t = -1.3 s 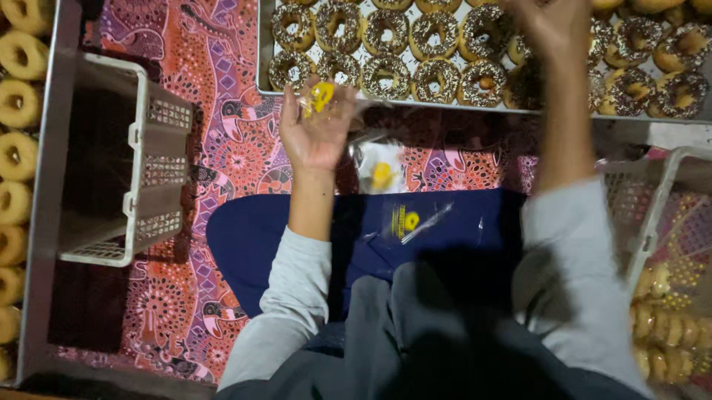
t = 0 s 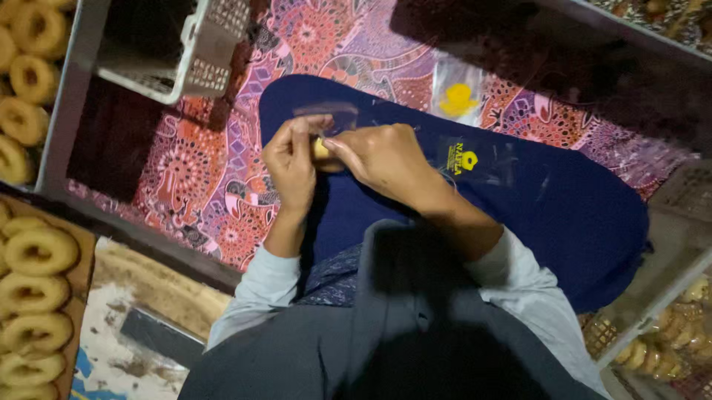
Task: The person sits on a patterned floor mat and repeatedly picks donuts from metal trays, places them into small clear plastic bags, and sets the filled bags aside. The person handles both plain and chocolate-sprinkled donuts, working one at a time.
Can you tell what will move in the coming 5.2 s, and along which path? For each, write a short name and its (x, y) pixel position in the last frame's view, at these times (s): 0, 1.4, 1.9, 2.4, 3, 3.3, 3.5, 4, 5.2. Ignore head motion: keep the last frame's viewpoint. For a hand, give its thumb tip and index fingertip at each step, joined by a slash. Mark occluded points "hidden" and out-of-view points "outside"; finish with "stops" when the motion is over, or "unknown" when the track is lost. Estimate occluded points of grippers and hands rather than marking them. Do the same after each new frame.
clear plastic bag with yellow logo: (326, 139) (330, 127) (329, 132) (328, 145) (334, 160) (315, 101) (349, 111) (543, 74) hidden
chocolate-sprinkled donut: (326, 152) (328, 139) (331, 140) (329, 152) (334, 167) (316, 100) (349, 111) (547, 74) hidden
clear plastic bag with yellow logo: (473, 163) (473, 163) (473, 163) (473, 163) (473, 163) (473, 163) (473, 163) (508, 154) (520, 64)
left hand: (303, 122)/(323, 123) (302, 123)/(304, 108) (298, 125)/(303, 111) (299, 133)/(299, 121) (314, 128)/(317, 131) (270, 127)/(275, 134) (323, 123)/(321, 125) (514, 139)/(519, 117) (501, 57)/(501, 32)
right hand: (332, 149)/(342, 149) (349, 136)/(348, 115) (363, 139)/(361, 107) (339, 126)/(332, 122) (350, 132)/(350, 128) (345, 114)/(349, 115) (366, 123)/(372, 117) (562, 69)/(565, 74) (553, 74)/(555, 65)

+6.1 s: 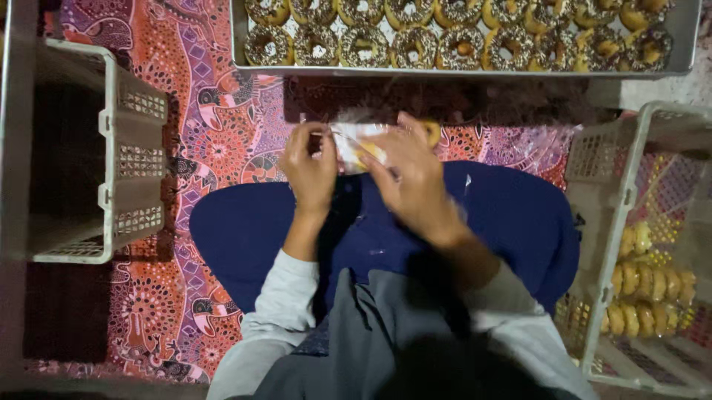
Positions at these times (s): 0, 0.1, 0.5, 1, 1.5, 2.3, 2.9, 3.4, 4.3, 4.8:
clear plastic bag with yellow logo: (356, 142) (355, 144) (306, 106) (280, 94) (292, 101) (242, 242) (223, 251) (257, 255) (425, 129) (437, 125)
chocolate-sprinkled donut: hidden hidden hidden hidden (307, 117) (246, 253) (229, 260) (259, 262) (425, 129) (437, 125)
clear plastic bag with yellow logo: hidden hidden hidden hidden hidden hidden hidden hidden (373, 142) (359, 126)
left hand: (329, 133)/(329, 128) (338, 135)/(337, 130) (285, 89)/(277, 83) (257, 84)/(266, 73) (259, 101)/(287, 68) (221, 236)/(229, 229) (204, 249)/(206, 235) (216, 240)/(228, 232) (359, 133)/(354, 114) (354, 123)/(337, 98)
right hand: (361, 147)/(357, 128) (362, 153)/(353, 130) (349, 98)/(354, 87) unknown

